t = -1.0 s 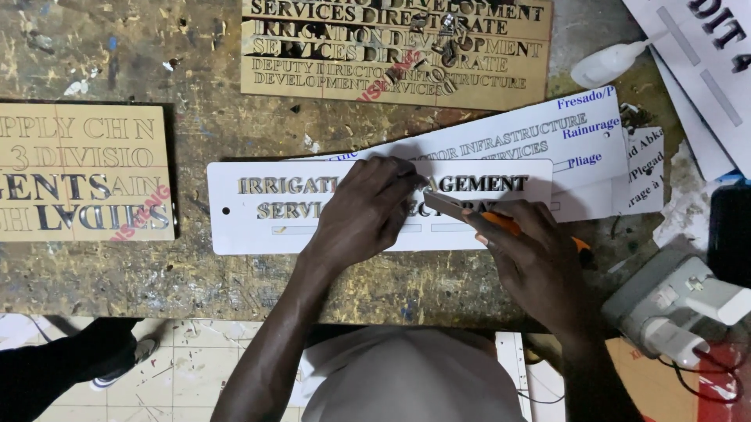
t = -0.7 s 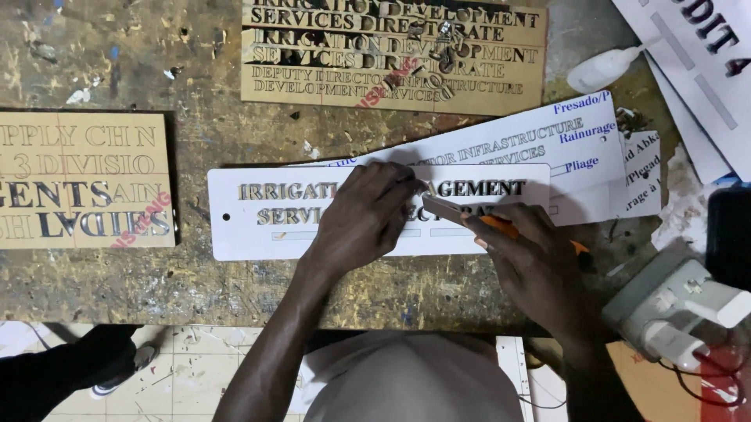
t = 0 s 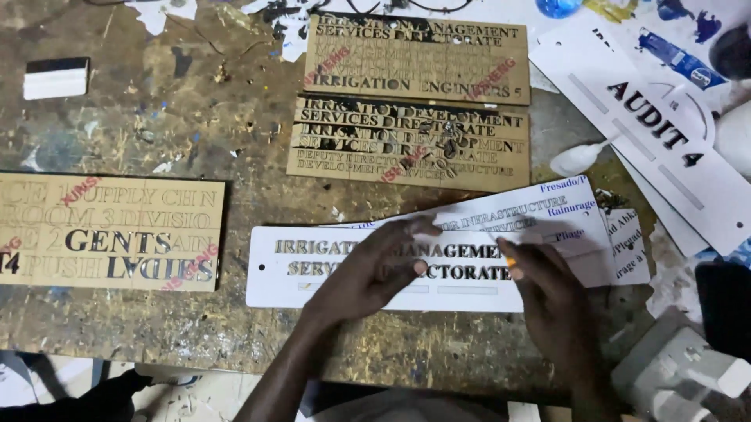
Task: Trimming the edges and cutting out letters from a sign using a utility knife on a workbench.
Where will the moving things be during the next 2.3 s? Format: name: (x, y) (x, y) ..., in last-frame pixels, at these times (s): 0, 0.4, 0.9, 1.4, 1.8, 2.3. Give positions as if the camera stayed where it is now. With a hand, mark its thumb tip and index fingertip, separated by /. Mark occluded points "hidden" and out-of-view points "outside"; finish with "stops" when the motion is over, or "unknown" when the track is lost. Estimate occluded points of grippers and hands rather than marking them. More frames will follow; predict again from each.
orange utility knife: (512, 260) (516, 268) (471, 297) (484, 293) stops
left hand: (422, 268)/(431, 220) (364, 264)/(458, 292) (408, 249)/(428, 240) (415, 258)/(428, 246) (428, 269)/(429, 251) (427, 267)/(433, 246)
right hand: (520, 278)/(501, 243) (528, 275)/(517, 247) (467, 313)/(450, 279) (481, 313)/(462, 281) stops

